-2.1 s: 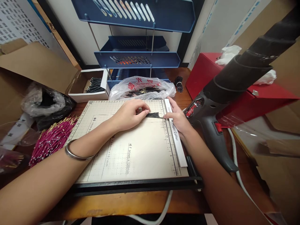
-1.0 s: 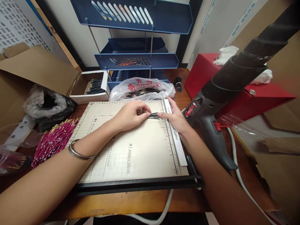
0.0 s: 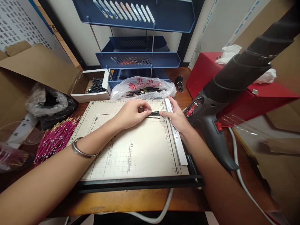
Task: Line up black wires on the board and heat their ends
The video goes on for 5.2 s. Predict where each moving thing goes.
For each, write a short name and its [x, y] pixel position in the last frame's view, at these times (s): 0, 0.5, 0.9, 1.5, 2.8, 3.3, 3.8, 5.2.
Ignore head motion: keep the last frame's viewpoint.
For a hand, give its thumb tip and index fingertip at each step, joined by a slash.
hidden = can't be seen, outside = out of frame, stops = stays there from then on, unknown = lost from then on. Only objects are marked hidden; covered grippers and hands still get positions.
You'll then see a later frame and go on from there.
bunch of short black wires: [151, 114] [152, 114] [152, 114] [152, 115] [123, 101] [91, 82] hidden hidden
left hand: [150, 111]/[150, 113] [150, 112]/[152, 112] [151, 112]/[152, 113] [151, 111]/[152, 112] [115, 104]/[116, 105] [100, 85]/[87, 85] unknown
right hand: [159, 112]/[165, 96] [160, 110]/[166, 96] [159, 112]/[165, 96] [159, 112]/[166, 96] [162, 109]/[164, 95] [162, 108]/[165, 96] [162, 106]/[166, 97] [163, 105]/[166, 97]

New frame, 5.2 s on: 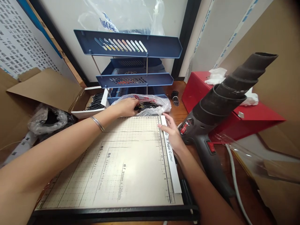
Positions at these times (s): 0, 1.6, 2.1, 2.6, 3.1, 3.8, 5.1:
bunch of short black wires: hidden hidden hidden hidden hidden [150, 133] [141, 140]
left hand: [137, 112]/[137, 109] [138, 109]/[141, 111] [138, 111]/[142, 110] [142, 110]/[143, 115] unknown
right hand: [158, 123]/[161, 113] [158, 122]/[160, 112] [158, 122]/[161, 111] [158, 122]/[161, 112] [159, 122]/[161, 112] [160, 125]/[159, 116] [150, 148]/[145, 147]

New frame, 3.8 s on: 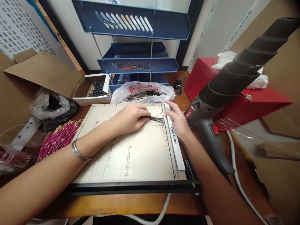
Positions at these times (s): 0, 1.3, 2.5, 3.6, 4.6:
bunch of short black wires: [154, 119] [145, 125] [151, 122] stops
left hand: [149, 118]/[151, 119] [150, 124]/[139, 124] [145, 122]/[146, 123] [146, 120]/[146, 121] [148, 117]/[146, 119]
right hand: [164, 111]/[163, 102] [155, 131]/[150, 130] [163, 110]/[161, 100] [164, 115]/[163, 116] [162, 117]/[160, 117]

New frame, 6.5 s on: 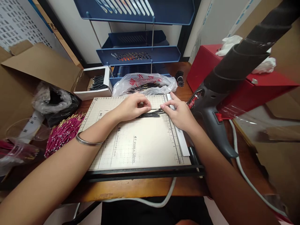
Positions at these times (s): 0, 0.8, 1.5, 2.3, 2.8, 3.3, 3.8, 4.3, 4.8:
left hand: [151, 108]/[149, 110] [151, 108]/[149, 110] [151, 110]/[149, 111] [150, 109]/[148, 111] [150, 110]/[149, 111] [154, 106]/[151, 108] [158, 105]/[156, 108] [152, 82]/[150, 83] [157, 89]/[156, 91]
right hand: [161, 106]/[160, 109] [160, 106]/[161, 110] [161, 109]/[164, 109] [162, 111]/[163, 112] [162, 111]/[162, 109] [161, 109]/[160, 107] [162, 105]/[162, 101] [161, 105]/[166, 97] [164, 108]/[163, 101]

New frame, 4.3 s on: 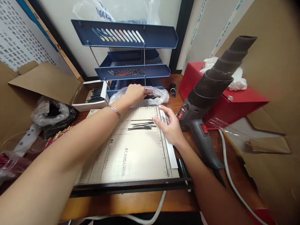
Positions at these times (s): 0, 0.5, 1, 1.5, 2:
left hand: [146, 94]/[145, 94] [150, 101]/[149, 103] [143, 127]/[141, 123] [144, 125]/[143, 126] [147, 125]/[145, 127]
right hand: [152, 117]/[158, 109] [155, 119]/[155, 112] [155, 125]/[153, 112] stops

